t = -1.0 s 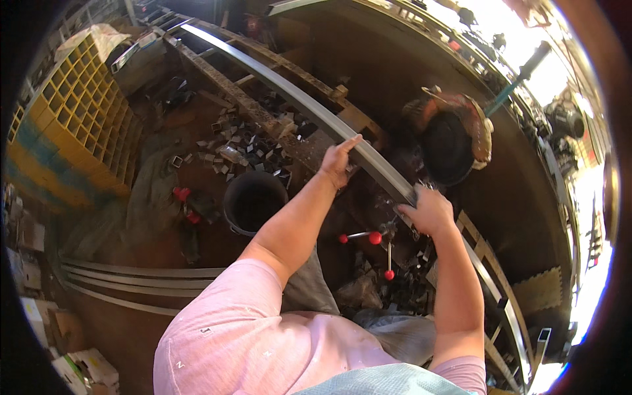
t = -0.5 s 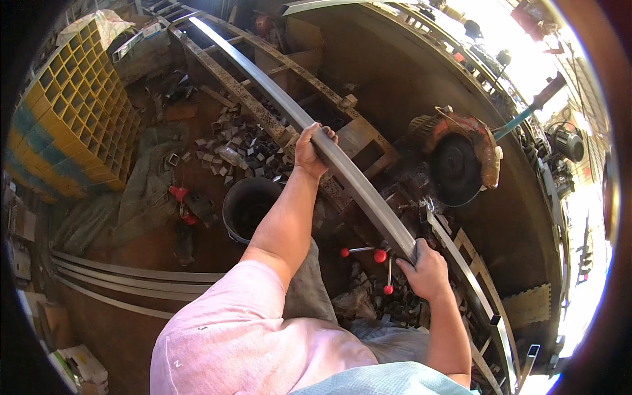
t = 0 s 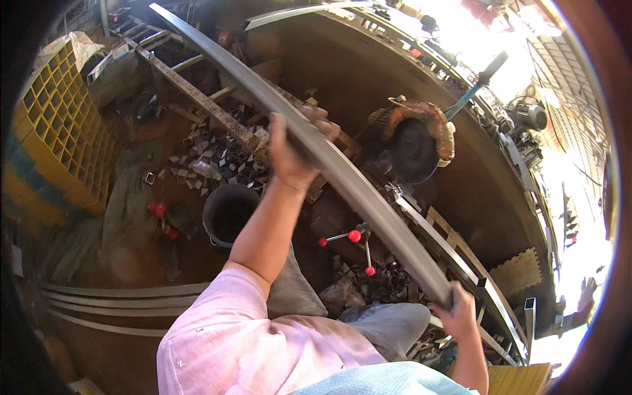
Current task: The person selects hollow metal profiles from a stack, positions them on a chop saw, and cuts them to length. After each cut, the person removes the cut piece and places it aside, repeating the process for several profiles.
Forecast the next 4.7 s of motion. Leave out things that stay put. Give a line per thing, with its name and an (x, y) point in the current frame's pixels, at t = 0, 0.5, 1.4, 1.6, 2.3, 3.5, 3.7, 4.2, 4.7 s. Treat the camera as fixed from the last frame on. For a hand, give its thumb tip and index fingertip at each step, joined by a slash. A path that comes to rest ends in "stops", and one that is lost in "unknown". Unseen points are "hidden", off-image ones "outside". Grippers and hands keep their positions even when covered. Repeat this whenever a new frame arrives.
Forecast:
long square metal tube: (301, 128) (359, 156) (399, 172) (389, 150) (340, 110) (309, 24) (321, 15) stops
left hand: (280, 112)/(306, 109) (397, 202)/(401, 194) (416, 187)/(419, 197) (415, 163)/(396, 159) (320, 266)/(316, 216) (319, 75)/(289, 44) (340, 180)/(334, 156) (310, 228)/(307, 212) (373, 245)/(377, 230)
right hand: (432, 308)/(445, 294) outside/(442, 390) outside (403, 368)/(397, 370) (345, 193)/(319, 198) (410, 264)/(385, 267) (417, 251)/(395, 254) (442, 241)/(431, 243) (445, 245)/(437, 243)

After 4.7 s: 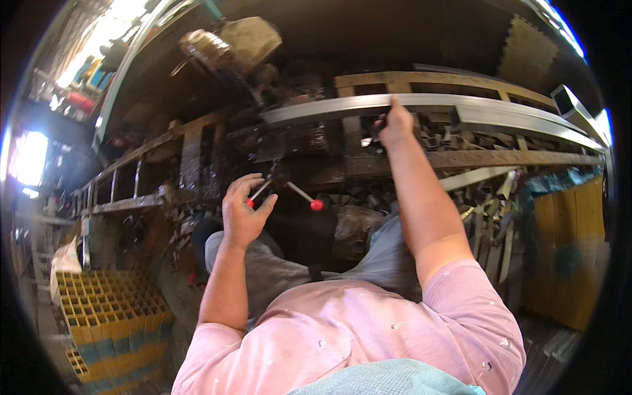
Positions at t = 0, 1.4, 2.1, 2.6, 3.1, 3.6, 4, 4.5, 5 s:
long square metal tube: (407, 100) (378, 157) (247, 241) (231, 295) (228, 303) (199, 317) (219, 334) (253, 339) (271, 320)
left hand: (271, 198)/(260, 183) (146, 241)/(140, 228) (205, 291)/(198, 276) (238, 311)/(229, 296) (233, 332)/(225, 318) (222, 292)/(210, 273) (227, 329)/(225, 316) (263, 326)/(264, 323) (269, 310)/(260, 307)
right hand: (393, 96)/(383, 102) (443, 122)/(417, 115) (404, 107)/(379, 104) (315, 97)/(297, 109) (322, 50)/(301, 68) (208, 258)/(212, 256) (235, 200)/(240, 189) (322, 175)/(317, 172) (322, 198)/(322, 191)

